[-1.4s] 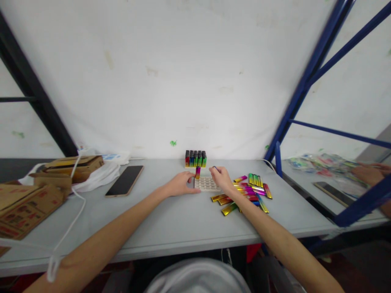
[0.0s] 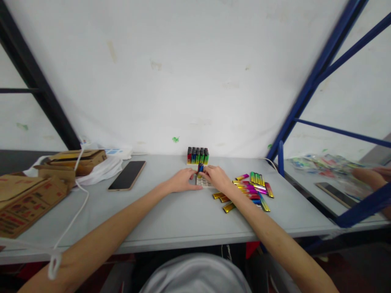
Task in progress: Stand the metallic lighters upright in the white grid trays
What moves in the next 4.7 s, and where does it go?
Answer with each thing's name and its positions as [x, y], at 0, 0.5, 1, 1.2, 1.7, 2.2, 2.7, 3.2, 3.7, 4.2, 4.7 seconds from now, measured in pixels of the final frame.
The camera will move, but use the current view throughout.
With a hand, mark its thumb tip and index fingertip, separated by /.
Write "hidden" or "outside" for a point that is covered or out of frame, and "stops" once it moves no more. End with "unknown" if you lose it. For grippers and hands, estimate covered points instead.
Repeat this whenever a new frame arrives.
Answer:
magenta and gold lighter: hidden hidden [238, 170] [234, 168] [225, 163] [220, 169] [209, 175] [202, 176] [199, 173] stops
right hand: [200, 174]/[203, 175] [236, 164]/[236, 164] [235, 172]/[240, 169] [232, 169]/[234, 166] [219, 160]/[220, 167] [215, 167]/[219, 174] [205, 169]/[210, 177] [202, 174]/[204, 174] [205, 173]/[208, 178] [239, 179]/[236, 178] [236, 176]/[233, 177]

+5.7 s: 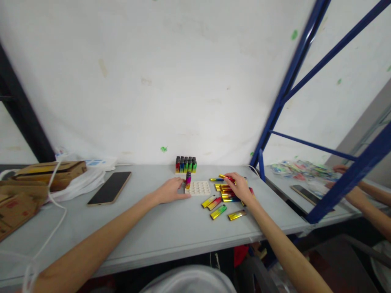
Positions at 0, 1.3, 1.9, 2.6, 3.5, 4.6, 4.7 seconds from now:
red and gold lighter: [227, 178] hidden [197, 175] [189, 185] stops
magenta and gold lighter: hidden hidden hidden hidden hidden [210, 160] [203, 167]

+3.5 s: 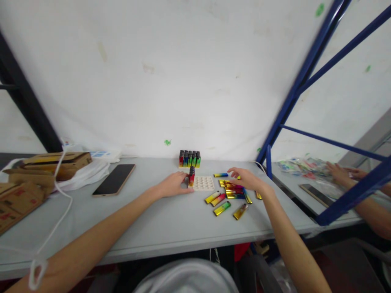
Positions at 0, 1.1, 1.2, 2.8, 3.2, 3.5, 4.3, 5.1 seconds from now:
magenta and gold lighter: hidden [214, 154] [207, 162] hidden [196, 181] [192, 181] stops
right hand: [230, 180]/[227, 175] [215, 146]/[213, 152] [205, 154]/[204, 157] unknown

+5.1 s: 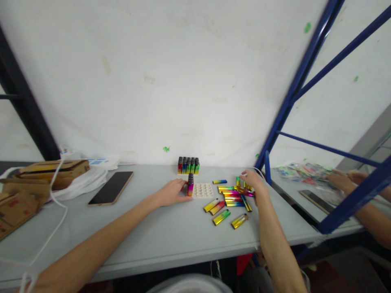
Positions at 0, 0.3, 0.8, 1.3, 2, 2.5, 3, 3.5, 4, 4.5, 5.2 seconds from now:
green and gold lighter: [238, 181] [239, 178] [228, 170] [213, 175] [206, 178] [200, 181] [196, 183] stops
blue and gold lighter: [220, 181] [220, 181] [220, 181] [220, 181] [220, 181] [220, 181] [220, 181] [220, 181] [220, 181] [221, 182] [216, 171]
right hand: [241, 176]/[242, 175] [237, 179]/[238, 176] [224, 166]/[225, 169] [212, 169]/[214, 179] [205, 168]/[202, 179] [199, 176]/[199, 176] [196, 178]/[198, 176] [194, 183]/[197, 181] [195, 185]/[196, 184] [223, 185]/[222, 183] [216, 165]/[215, 169]

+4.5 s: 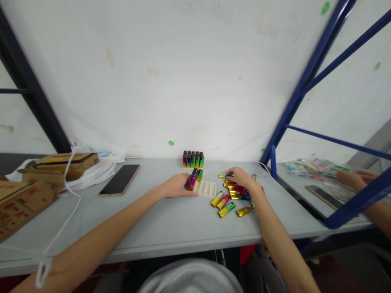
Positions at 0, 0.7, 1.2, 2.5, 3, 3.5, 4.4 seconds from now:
blue and gold lighter: [225, 176] [222, 164] [215, 168] [204, 175] [201, 175] stops
right hand: [227, 179]/[227, 177] [221, 159]/[220, 162] [209, 165]/[212, 172] [201, 176]/[206, 182] [199, 180]/[203, 184] [226, 172]/[225, 174] [234, 188]/[234, 187]

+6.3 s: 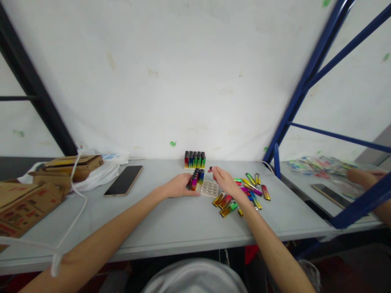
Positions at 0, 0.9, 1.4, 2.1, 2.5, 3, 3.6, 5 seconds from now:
magenta and gold lighter: [212, 170] [202, 180] [201, 180] [201, 180] [201, 180] [201, 180] [201, 180] hidden
silver and gold lighter: [219, 199] [219, 199] [219, 199] [218, 188] [231, 168] [218, 168] [216, 171] [200, 182]
right hand: [211, 167]/[208, 174] [202, 180]/[206, 185] [218, 183]/[218, 185] [223, 188]/[223, 185] [227, 161]/[224, 161] [211, 166]/[217, 177] [211, 171]/[216, 178] [204, 182]/[207, 184]

